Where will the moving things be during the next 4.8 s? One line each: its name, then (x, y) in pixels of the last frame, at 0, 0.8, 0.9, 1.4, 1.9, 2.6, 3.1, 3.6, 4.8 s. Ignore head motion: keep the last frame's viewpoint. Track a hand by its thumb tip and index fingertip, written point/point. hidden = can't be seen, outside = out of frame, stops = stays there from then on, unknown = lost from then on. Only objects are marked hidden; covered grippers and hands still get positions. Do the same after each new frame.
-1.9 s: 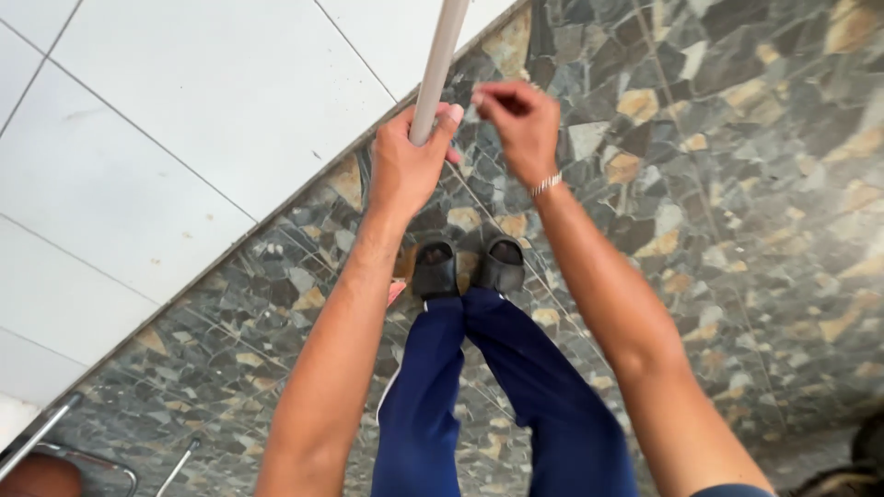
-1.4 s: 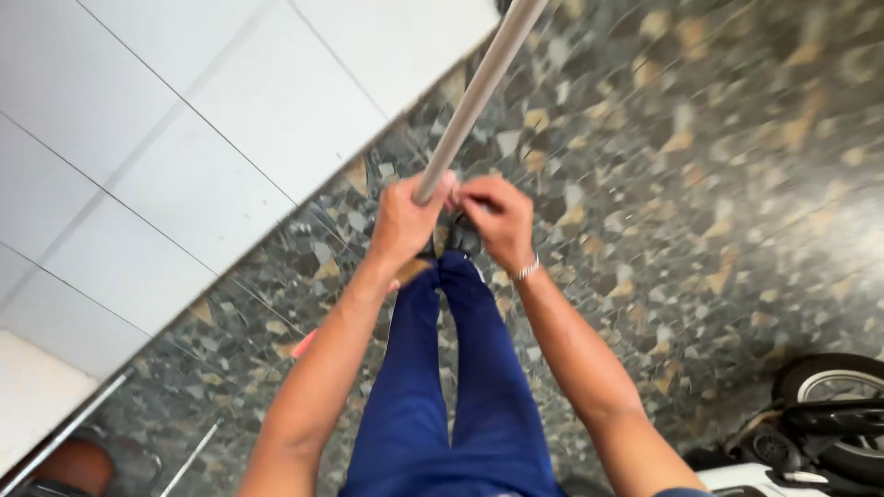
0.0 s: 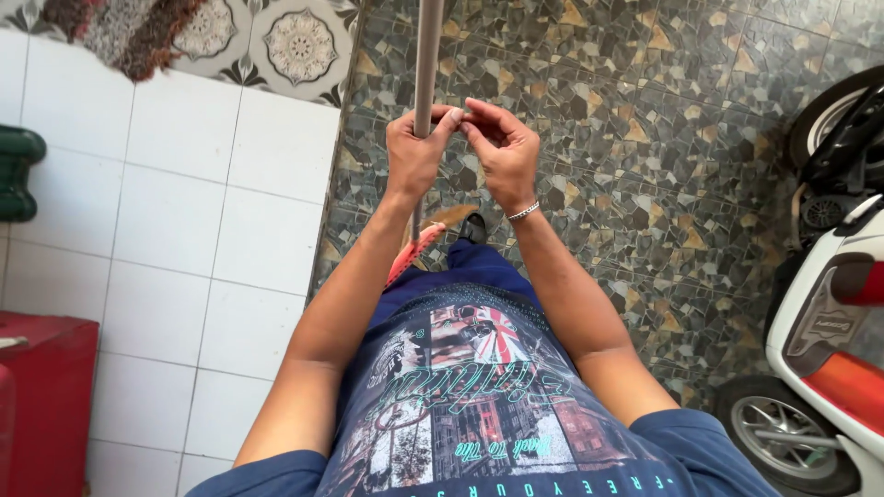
broom with grey handle and red head: (423, 124) (581, 43) (603, 27) outside outside outside outside outside outside
left hand: (455, 112)/(461, 111) (622, 30)/(624, 50) (644, 16)/(645, 35) outside outside outside outside outside outside
right hand: (465, 127)/(469, 103) (637, 44)/(648, 26) (658, 33)/(665, 17) outside outside outside outside outside outside

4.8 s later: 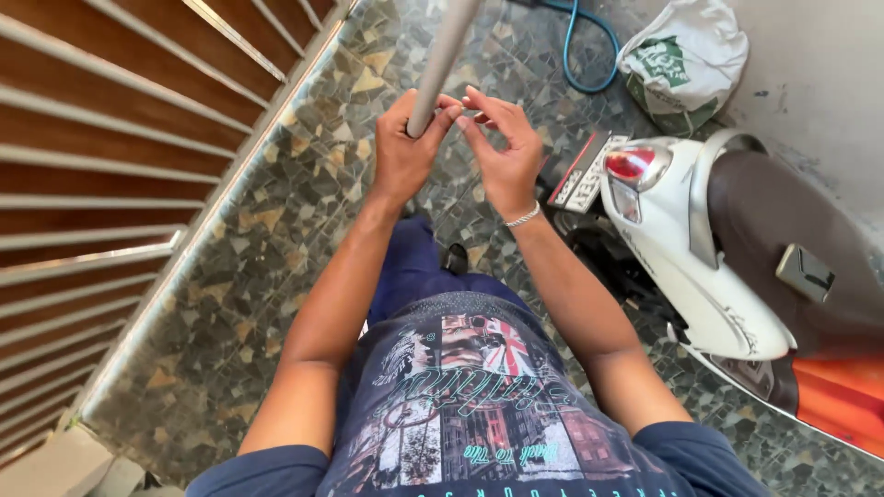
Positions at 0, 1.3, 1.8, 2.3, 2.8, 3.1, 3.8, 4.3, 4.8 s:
broom with grey handle and red head: (418, 124) outside outside outside outside outside outside (418, 20) (471, 1)
left hand: (455, 108)/(452, 101) outside outside outside outside outside outside outside/(404, 6) (471, 16)/(466, 23)
right hand: (460, 120)/(469, 88) outside outside outside outside outside outside outside outside

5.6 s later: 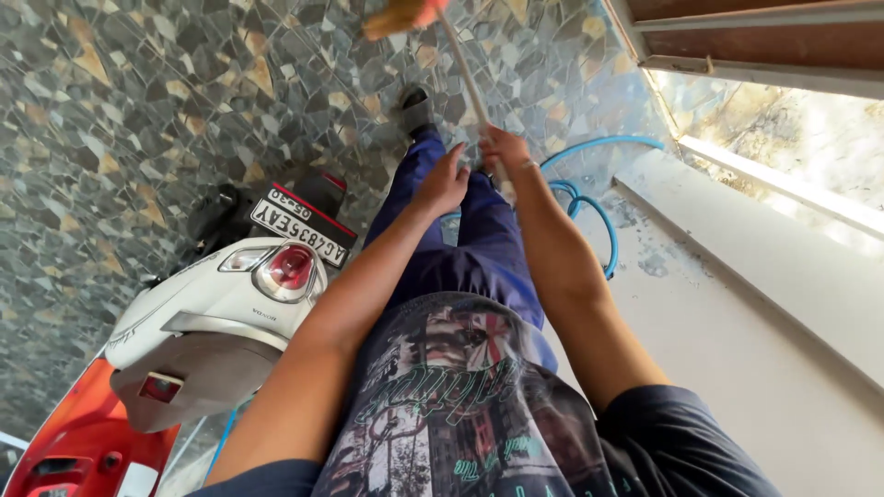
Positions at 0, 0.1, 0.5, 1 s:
broom with grey handle and red head: (472, 94) (492, 103) (623, 182) (736, 219)
left hand: (466, 168)/(461, 141) (474, 174)/(469, 150) (525, 211)/(523, 193) (516, 235)/(512, 221)
right hand: (490, 123)/(481, 134) (515, 144)/(510, 160) (631, 227)/(627, 239) (691, 247)/(695, 244)

